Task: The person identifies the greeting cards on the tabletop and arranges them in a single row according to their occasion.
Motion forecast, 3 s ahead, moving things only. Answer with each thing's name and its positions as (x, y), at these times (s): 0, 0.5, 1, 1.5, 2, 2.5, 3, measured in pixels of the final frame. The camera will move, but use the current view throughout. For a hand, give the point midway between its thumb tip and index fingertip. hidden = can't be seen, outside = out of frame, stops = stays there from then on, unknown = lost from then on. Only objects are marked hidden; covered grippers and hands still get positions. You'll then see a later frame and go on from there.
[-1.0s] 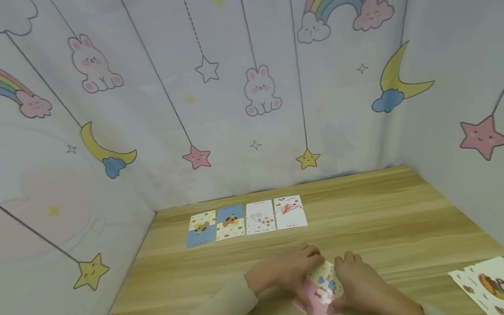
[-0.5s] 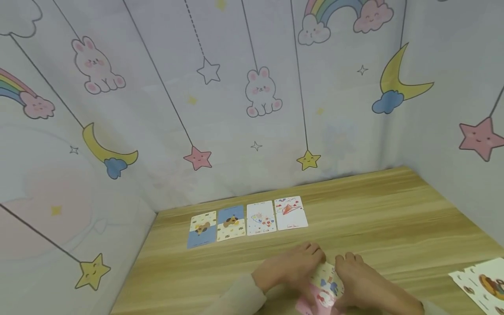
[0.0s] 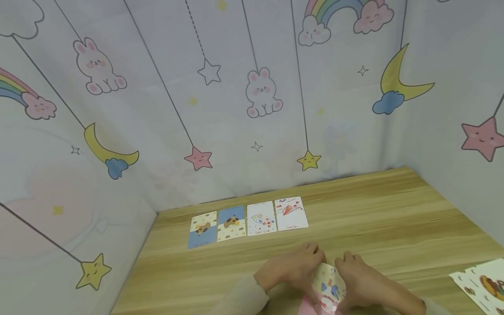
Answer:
pink and yellow greeting card: (326, 295) (330, 286) (328, 251) (328, 225) (325, 207) stops
left hand: (318, 284) (317, 273) (307, 245) (307, 222) (306, 206) (304, 206) (303, 209)
right hand: (330, 290) (333, 277) (335, 245) (335, 219) (332, 203) (328, 201) (328, 206)

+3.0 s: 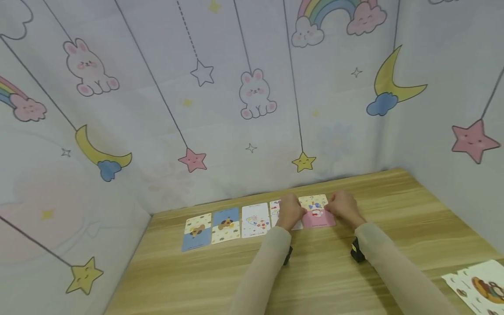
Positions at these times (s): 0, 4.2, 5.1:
white greeting card with cartoon monkey: (488, 290) (419, 249) (362, 212)
left hand: (297, 211) (398, 241) (344, 213)

